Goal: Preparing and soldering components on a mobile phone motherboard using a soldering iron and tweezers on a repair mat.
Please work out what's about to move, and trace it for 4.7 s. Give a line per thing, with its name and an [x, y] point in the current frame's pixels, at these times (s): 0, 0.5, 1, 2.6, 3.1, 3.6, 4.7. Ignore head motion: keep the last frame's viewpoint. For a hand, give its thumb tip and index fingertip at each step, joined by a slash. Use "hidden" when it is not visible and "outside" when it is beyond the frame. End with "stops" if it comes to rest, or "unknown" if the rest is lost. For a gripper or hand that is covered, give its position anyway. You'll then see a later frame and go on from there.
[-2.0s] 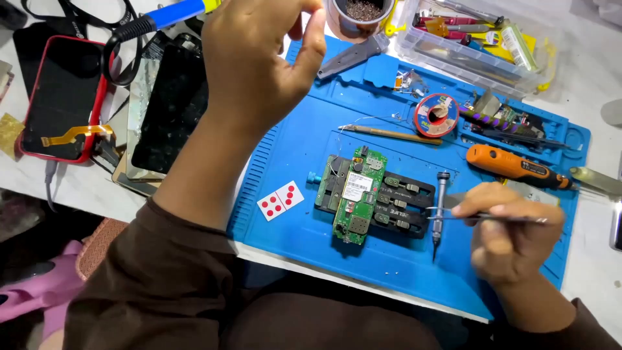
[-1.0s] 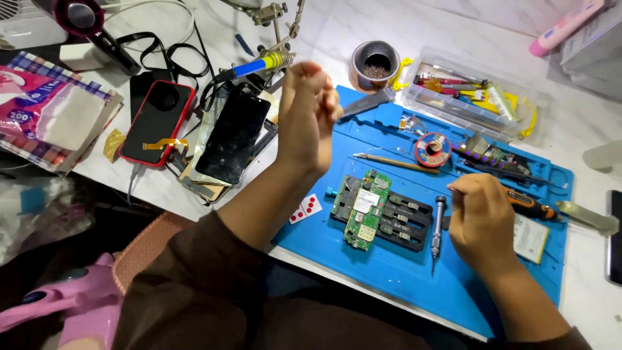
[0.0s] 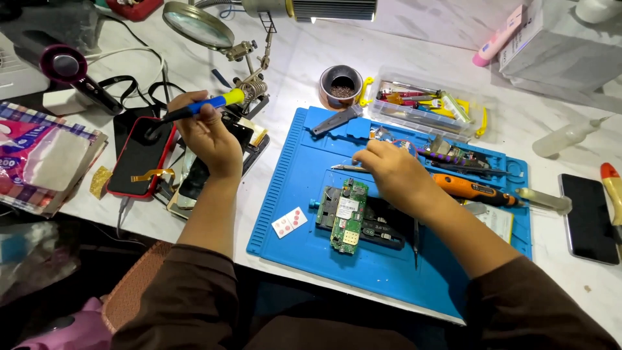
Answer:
blue and yellow soldering iron: [222, 100] [202, 105] [257, 157] [254, 220] [262, 226] [268, 231] [272, 213]
strand of solder wire: hidden hidden [382, 212] [357, 237] hidden hidden [355, 240]
left hand: [211, 104]/[209, 89] [171, 114]/[177, 100] [214, 142]/[234, 137] [234, 202]/[240, 200] unknown
right hand: [361, 161]/[363, 165] [339, 170]/[336, 167] [382, 208]/[385, 208] [383, 232]/[373, 231] [417, 221]/[410, 230] [403, 227]/[404, 237] [365, 240]/[363, 244]

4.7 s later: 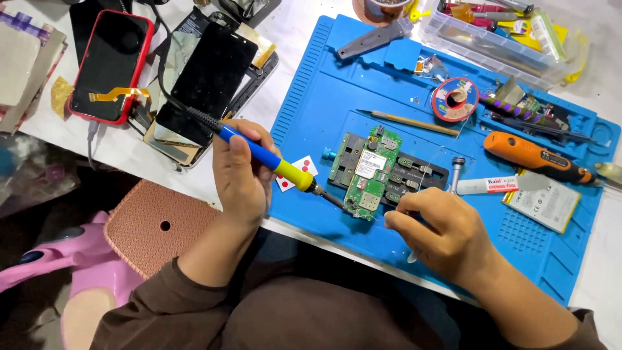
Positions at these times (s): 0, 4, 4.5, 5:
blue and yellow soldering iron: [276, 164] hidden hidden [195, 150]
right hand: [394, 214]/[390, 218] [467, 231]/[447, 249] [463, 235]/[446, 251] [458, 202]/[458, 205]

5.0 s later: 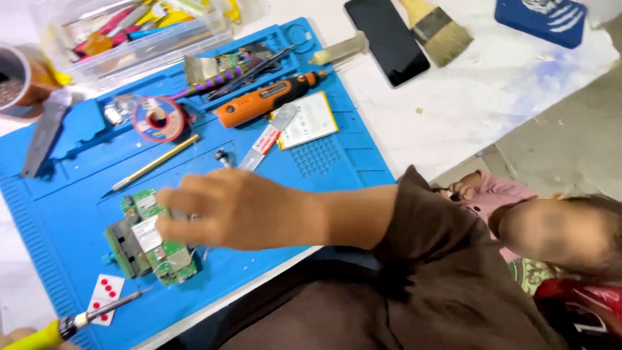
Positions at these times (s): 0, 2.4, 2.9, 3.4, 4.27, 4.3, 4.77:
blue and yellow soldering iron: [34, 339] hidden hidden [23, 335] [10, 346] [12, 346] [21, 337]
right hand: [190, 207]/[175, 219] [514, 115]/[515, 122] [507, 122]/[501, 127] [504, 126]/[522, 123] [487, 120]/[483, 112] [486, 119]/[482, 112] [476, 121]/[477, 117]

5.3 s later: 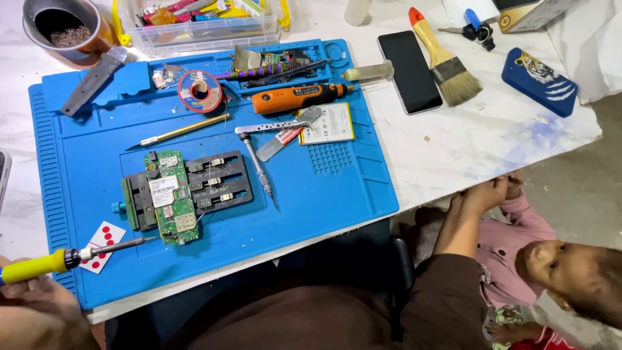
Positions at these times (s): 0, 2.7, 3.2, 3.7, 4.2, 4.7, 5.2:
blue and yellow soldering iron: [15, 273] hidden hidden [12, 265] outside outside outside
right hand: [487, 168]/[486, 168] [484, 178]/[469, 171] [484, 186]/[515, 183] [498, 178]/[494, 173] [511, 187]/[504, 152] [415, 195]/[424, 195] [263, 192]/[247, 178]

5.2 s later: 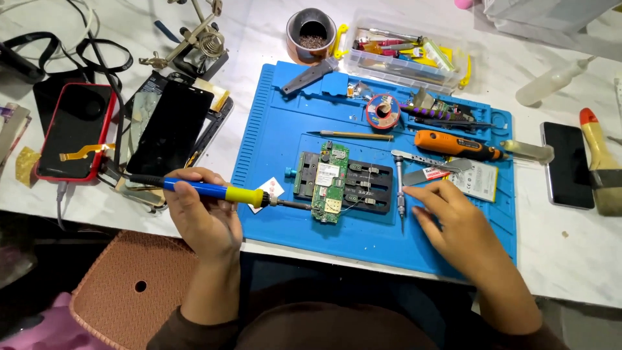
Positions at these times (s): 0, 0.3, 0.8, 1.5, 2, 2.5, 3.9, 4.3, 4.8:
blue and yellow soldering iron: [224, 192] [224, 185] [216, 183] [223, 181] [228, 181] [238, 181] [243, 178] [233, 177] [226, 179]
silver precision screwdriver: [400, 191] [400, 174] [459, 185] [424, 173] [398, 163] [396, 164] [388, 156] hidden hidden
strand of solder wire: [358, 202] [358, 202] [358, 202] [351, 190] [336, 196] [342, 198] [340, 192] [341, 189] [395, 161]
left hand: [174, 182]/[195, 178] [181, 173]/[199, 172] [172, 173]/[191, 171] [182, 172]/[197, 172] [186, 171]/[201, 171] [200, 169]/[213, 170] [215, 166]/[221, 168] [195, 166]/[206, 170] [184, 170]/[197, 172]
right hand: [416, 207]/[408, 190] [398, 197]/[407, 195] [435, 194]/[419, 195] [349, 206]/[340, 193] [342, 192]/[330, 194] [338, 196]/[329, 203] [336, 198]/[330, 202] [351, 186]/[340, 191] [389, 210]/[397, 209]

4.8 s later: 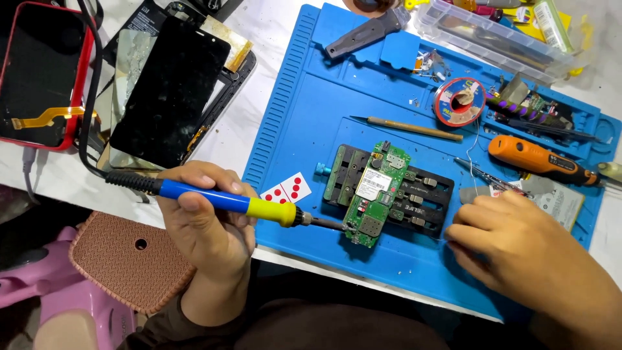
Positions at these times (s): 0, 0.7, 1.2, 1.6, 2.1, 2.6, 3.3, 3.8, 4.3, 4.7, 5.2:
blue and yellow soldering iron: [247, 205] [240, 184] [234, 186] [238, 185] [238, 186] [239, 186] [240, 186] [235, 187] [229, 191] [226, 170] [250, 152]
strand of solder wire: [471, 185] [442, 243] stops
left hand: [188, 196]/[207, 187] [185, 189]/[194, 173] [176, 192]/[189, 173] [182, 190]/[191, 172] [181, 190]/[191, 172] [182, 191]/[192, 173] [183, 191]/[193, 173] [177, 192]/[190, 175] [172, 197]/[184, 176] [181, 189]/[181, 171] [215, 168]/[215, 163]
right hand: [447, 245]/[458, 246] [417, 177]/[411, 155] [405, 146]/[399, 138] [402, 141]/[409, 133] [404, 142]/[405, 136] [405, 143]/[397, 138] [408, 142]/[400, 136] [487, 116]/[483, 111] [464, 137]/[458, 133] [559, 154]/[568, 156] [472, 214]/[471, 206]

